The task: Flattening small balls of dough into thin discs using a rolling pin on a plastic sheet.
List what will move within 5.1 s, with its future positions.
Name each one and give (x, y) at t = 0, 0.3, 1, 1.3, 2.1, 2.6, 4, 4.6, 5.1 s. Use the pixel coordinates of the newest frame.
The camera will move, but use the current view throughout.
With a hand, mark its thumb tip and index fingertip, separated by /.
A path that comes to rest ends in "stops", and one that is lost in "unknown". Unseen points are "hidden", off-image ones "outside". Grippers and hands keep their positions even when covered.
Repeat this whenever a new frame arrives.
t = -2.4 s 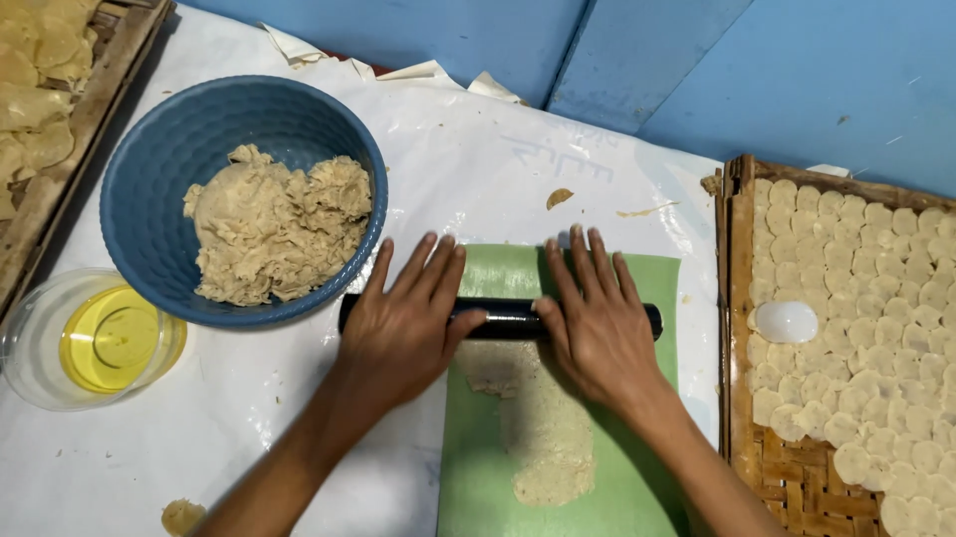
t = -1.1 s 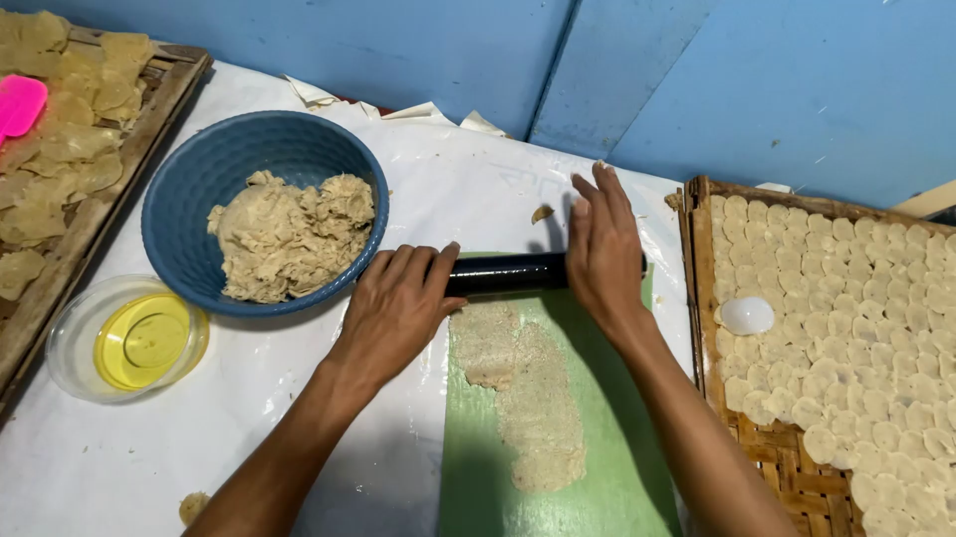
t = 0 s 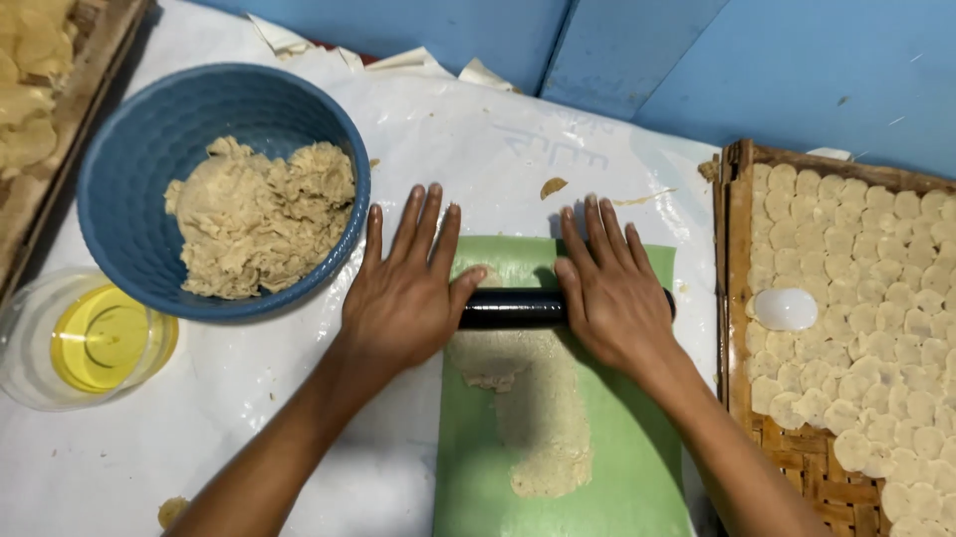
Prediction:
black rolling pin: (515, 309) (510, 350) (513, 334) (513, 297) (499, 343) (513, 259) (445, 198) (483, 202) (500, 301)
flattened piece of dough: (530, 388) (530, 388) (530, 388) (530, 388) (530, 388) (530, 388) (517, 380) (505, 388) (523, 377)
left hand: (478, 278)/(445, 209) (477, 352)/(441, 280) (481, 331)/(440, 260) (484, 254)/(449, 187) (458, 397)/(442, 338) (490, 227)/(446, 170) (400, 276)/(411, 267) (436, 301)/(422, 269) (450, 346)/(441, 288)
right hand: (560, 270)/(572, 215) (554, 344)/(571, 278) (557, 340)/(577, 276) (557, 261)/(572, 209) (536, 353)/(560, 287) (554, 185)/(575, 143) (491, 274)/(491, 256) (498, 353)/(497, 308) (531, 347)/(530, 317)

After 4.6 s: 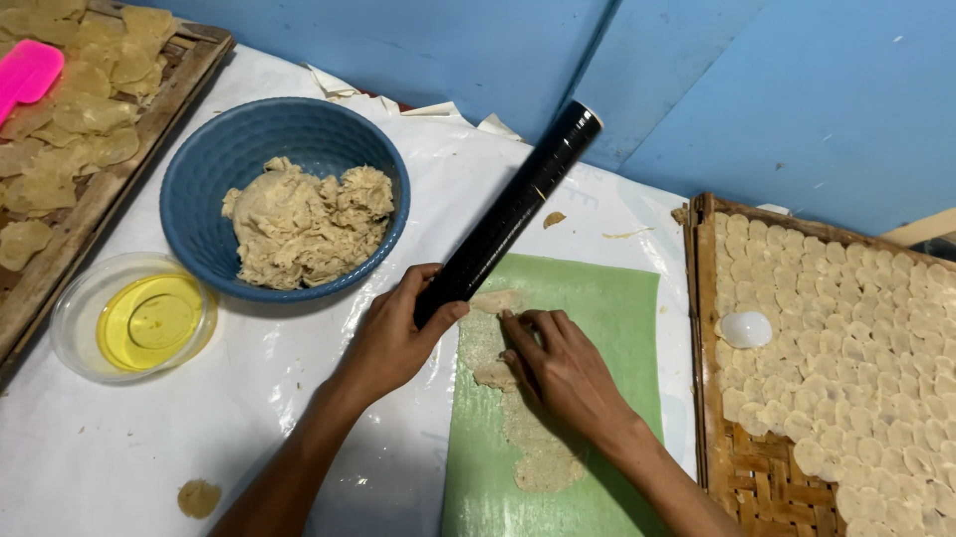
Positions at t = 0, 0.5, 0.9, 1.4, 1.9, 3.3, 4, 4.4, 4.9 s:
black rolling pin: (502, 221) (511, 307) (506, 283) (503, 297) (512, 254) (524, 342) (522, 367) (518, 411) (520, 418)
left hand: (459, 300)/(444, 277) (465, 345)/(461, 293) (482, 280)/(450, 219) (485, 295)/(444, 231) (481, 261)/(463, 215) (478, 371)/(475, 320) (500, 375)/(482, 308) (476, 469)/(469, 394) (459, 435)/(475, 380)
right hand: (506, 355)/(506, 317) (536, 349)/(535, 324) (541, 262)/(545, 219) (536, 286)/(545, 239) (560, 189)/(572, 164) (549, 378)/(553, 368) (568, 374)/(589, 324) (563, 488)/(581, 424) outside/(519, 523)

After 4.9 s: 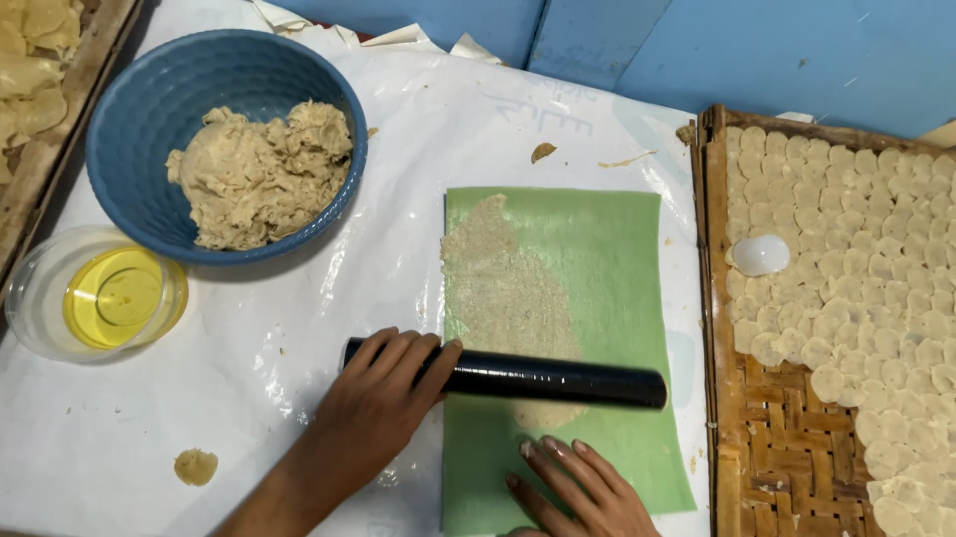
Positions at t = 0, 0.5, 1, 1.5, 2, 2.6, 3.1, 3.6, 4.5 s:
black rolling pin: (505, 374) (524, 276) (465, 239) (463, 239) (474, 241) (487, 289) (488, 295) (486, 235) (503, 222)
green plastic sheet: (559, 351) (562, 305) (554, 310) stops
flattened piece of dough: (512, 306) (512, 306) (518, 266) (514, 265) (518, 265) (503, 262) stops
left hand: (440, 396)/(453, 338) (446, 343)/(438, 286) (405, 341)/(397, 296) (403, 339)/(395, 297) (407, 335)/(393, 285) (443, 314)/(425, 252) (454, 317)/(415, 247) (443, 184)/(411, 136) (477, 211)/(450, 149)
right hand: (514, 529)/(514, 473) (518, 475)/(522, 426) (486, 341)/(490, 322) (470, 338)/(486, 323) (505, 308)/(502, 296) (524, 250)/(525, 201) (527, 274)/(542, 215) (526, 160)/(553, 115) (539, 167)/(568, 119)

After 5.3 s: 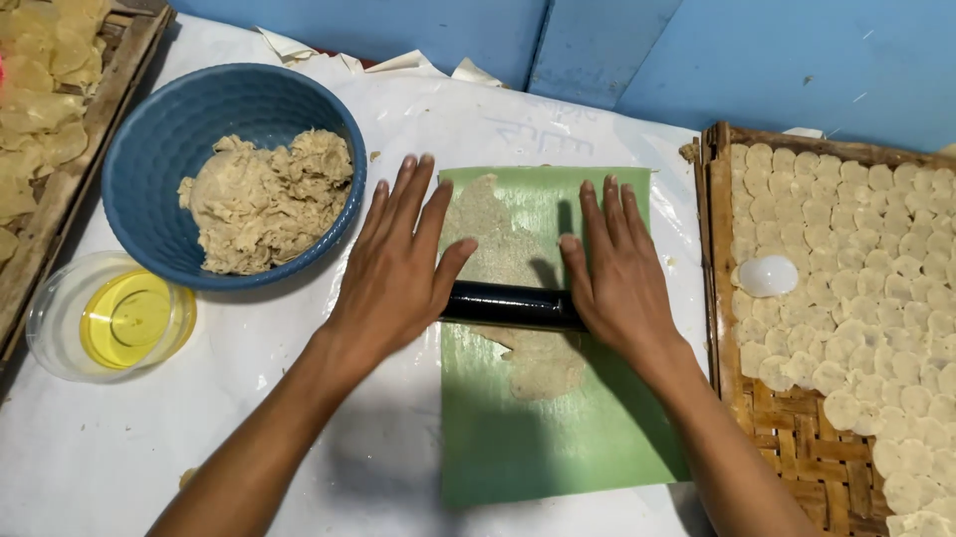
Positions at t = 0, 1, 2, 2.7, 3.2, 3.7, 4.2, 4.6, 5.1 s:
black rolling pin: (505, 306) (497, 416) (514, 289) (515, 408) (516, 329) (525, 421) (520, 437) (516, 400) (513, 339)
left hand: (468, 251)/(444, 195) (444, 464)/(429, 399) (489, 236)/(458, 177) (487, 470)/(455, 392) (500, 295)/(463, 232) (494, 513)/(467, 433) (461, 483)/(452, 442) (465, 454)/(458, 409) (472, 366)/(454, 310)
right hand: (563, 244)/(591, 189) (558, 509)/(577, 438) (574, 214)/(592, 176) (586, 452)/(600, 388) (572, 290)/(595, 236) (602, 510)/(611, 437) (577, 477)/(584, 419) (568, 413)/(585, 357) (546, 416)/(541, 371)

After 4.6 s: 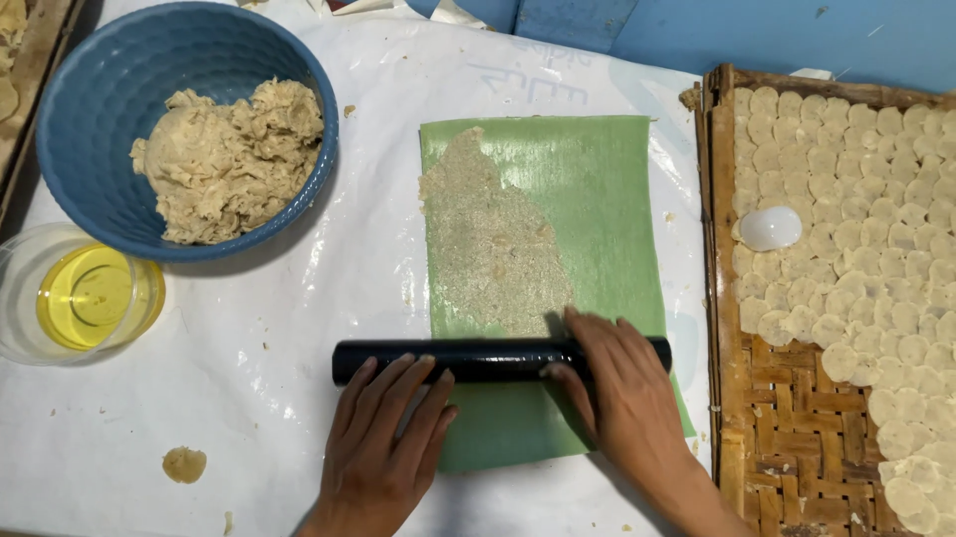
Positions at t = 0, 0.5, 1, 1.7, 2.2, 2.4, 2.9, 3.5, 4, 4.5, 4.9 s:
black rolling pin: (502, 359) (498, 297) (474, 164) (499, 233) (484, 294) (484, 258) (502, 322) (525, 400) (528, 394) (508, 305) (514, 349)
flattened piece of dough: (497, 251) (497, 251) (472, 259) (452, 234) (482, 250) stops
left hand: (450, 415)/(442, 371) (455, 326)/(434, 268) (421, 269)/(406, 241) (433, 310)/(408, 255) (450, 306)/(424, 242) (439, 231)/(406, 172) (474, 392)/(434, 317) (482, 453)/(464, 396) (479, 445)/(468, 390) (475, 299)/(436, 234) (480, 389)/(441, 316)
right hand: (556, 371)/(574, 313) (533, 375)/(528, 329) (500, 366)/(500, 349) (511, 338)/(497, 301) (513, 260)/(510, 202) (505, 194)/(515, 134) (549, 346)/(552, 279) (586, 442)/(599, 390) (595, 389)/(597, 364) (558, 283)/(567, 219) (568, 371)/(573, 305)

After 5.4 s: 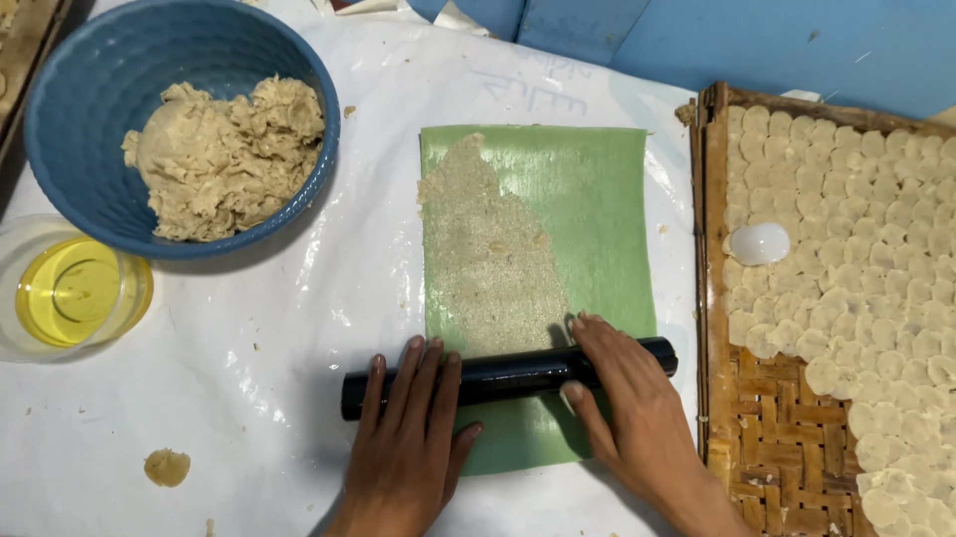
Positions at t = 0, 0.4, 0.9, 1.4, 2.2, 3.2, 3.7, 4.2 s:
black rolling pin: (509, 376) (499, 394) (481, 286) (487, 253) (475, 183) (469, 222) stops
left hand: (477, 428)/(450, 361) (448, 426)/(440, 376) (454, 308)/(426, 243) (456, 253)/(415, 182) (448, 143)/(408, 90) (456, 245)/(417, 174) stops
right hand: (569, 383)/(580, 325) (533, 380)/(537, 331) (525, 308)/(528, 245) (523, 263)/(533, 198) (509, 125)/(530, 68) (435, 181)/(462, 101) (278, 126)/(241, 66) (283, 105)/(259, 70)

